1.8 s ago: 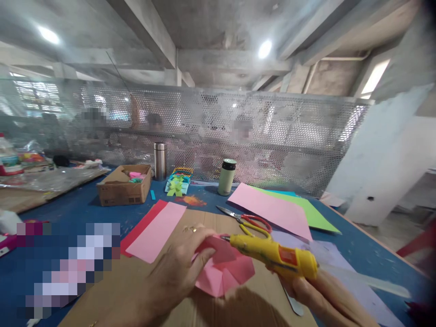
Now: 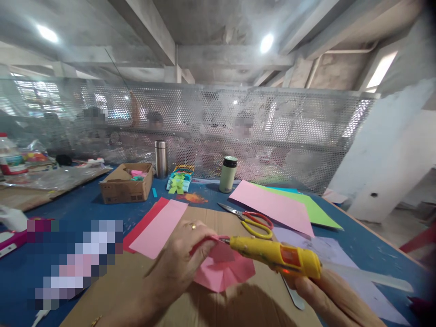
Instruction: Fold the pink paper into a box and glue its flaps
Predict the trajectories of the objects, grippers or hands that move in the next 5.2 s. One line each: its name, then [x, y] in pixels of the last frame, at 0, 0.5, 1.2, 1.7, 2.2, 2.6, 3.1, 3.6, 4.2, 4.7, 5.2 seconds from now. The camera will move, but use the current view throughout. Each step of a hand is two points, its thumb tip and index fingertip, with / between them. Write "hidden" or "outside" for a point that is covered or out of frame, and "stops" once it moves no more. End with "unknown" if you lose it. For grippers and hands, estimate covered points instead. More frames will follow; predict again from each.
pink folded paper box: [223, 266] [221, 269] [214, 279] [229, 286] [255, 275] [247, 277] [231, 286] [228, 311] [224, 300] [232, 314] [238, 312]
yellow hot glue gun: hidden [300, 246] [299, 235] [291, 231] [295, 230] [287, 243] [269, 231] [263, 245] [306, 238] [330, 254] [345, 294]
left hand: [212, 242]/[218, 241] [214, 235]/[216, 237] [208, 225]/[207, 231] [226, 231]/[222, 234] [241, 221]/[235, 212] [233, 234]/[231, 224] [231, 234]/[226, 229] [241, 267]/[244, 254] [235, 260]/[234, 261] [245, 275]/[241, 269] [245, 271]/[244, 279]

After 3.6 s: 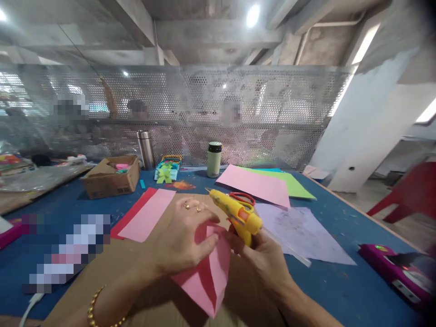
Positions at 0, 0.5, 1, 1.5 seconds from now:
yellow hot glue gun: [238, 216] [271, 204] [291, 215] [301, 245]
left hand: [218, 236]/[221, 225] [212, 231]/[213, 232] [220, 241]/[218, 237] [220, 238]/[219, 244]
right hand: [226, 233]/[228, 232] [255, 219]/[257, 232] [298, 226]/[275, 229] [310, 257]/[301, 268]

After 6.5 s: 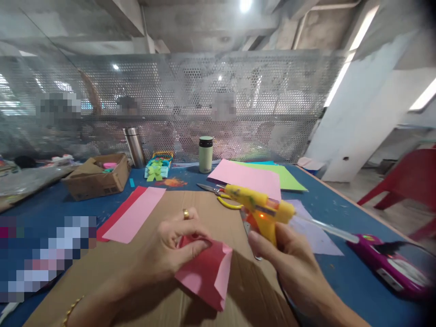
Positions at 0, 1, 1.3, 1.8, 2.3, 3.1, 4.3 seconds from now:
pink folded paper box: [207, 271] [218, 281] [219, 285] [221, 265] [211, 247] hidden [192, 250]
yellow hot glue gun: hidden [252, 213] [250, 214] [267, 204] [254, 201] [216, 213] [215, 218]
left hand: [208, 240]/[213, 246] [223, 246]/[228, 251] [223, 249]/[230, 256] [190, 205]/[208, 200] [204, 219]/[205, 221] unknown

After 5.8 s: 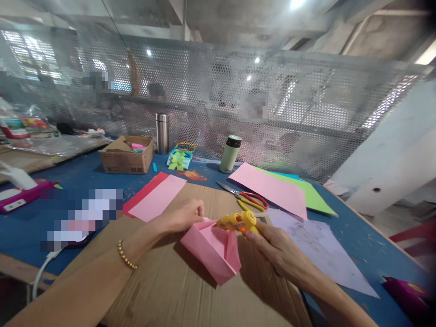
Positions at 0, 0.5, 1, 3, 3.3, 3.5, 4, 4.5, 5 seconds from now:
yellow hot glue gun: [240, 223] [247, 218] [264, 212] [241, 220] stops
left hand: [213, 219]/[201, 219] [204, 220]/[203, 220] [199, 225]/[201, 227] [210, 235]/[211, 241] [205, 232]/[208, 242] [207, 233]/[209, 241] [211, 235]/[212, 243] stops
right hand: [245, 226]/[240, 232] [254, 224]/[253, 238] [270, 222]/[272, 239] [250, 227]/[252, 241] [247, 226]/[253, 242] [247, 228]/[255, 245] [248, 227]/[252, 242] stops

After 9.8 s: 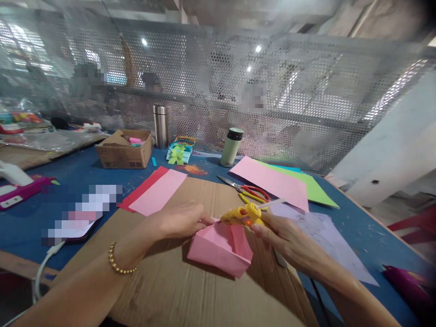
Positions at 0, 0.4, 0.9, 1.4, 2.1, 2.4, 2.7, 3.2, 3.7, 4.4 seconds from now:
yellow hot glue gun: [245, 215] [245, 216] [246, 218] [248, 216] [246, 216] [262, 211] [321, 216] [333, 236] [340, 241] [330, 250]
left hand: [214, 228]/[213, 237] [216, 229]/[216, 236] [217, 229]/[217, 237] [218, 229]/[217, 237] [217, 229]/[218, 236] [213, 230]/[214, 239] [214, 230]/[213, 239] [220, 236]/[214, 245] [216, 236]/[211, 245] [210, 232]/[208, 239]
right hand: [253, 220]/[257, 235] [252, 221]/[257, 235] [252, 222]/[254, 233] [254, 222]/[254, 231] [253, 223]/[254, 232] [273, 217]/[272, 236] [327, 215]/[311, 231] [336, 226]/[338, 250] [352, 255]/[345, 251] [233, 223]/[231, 226]

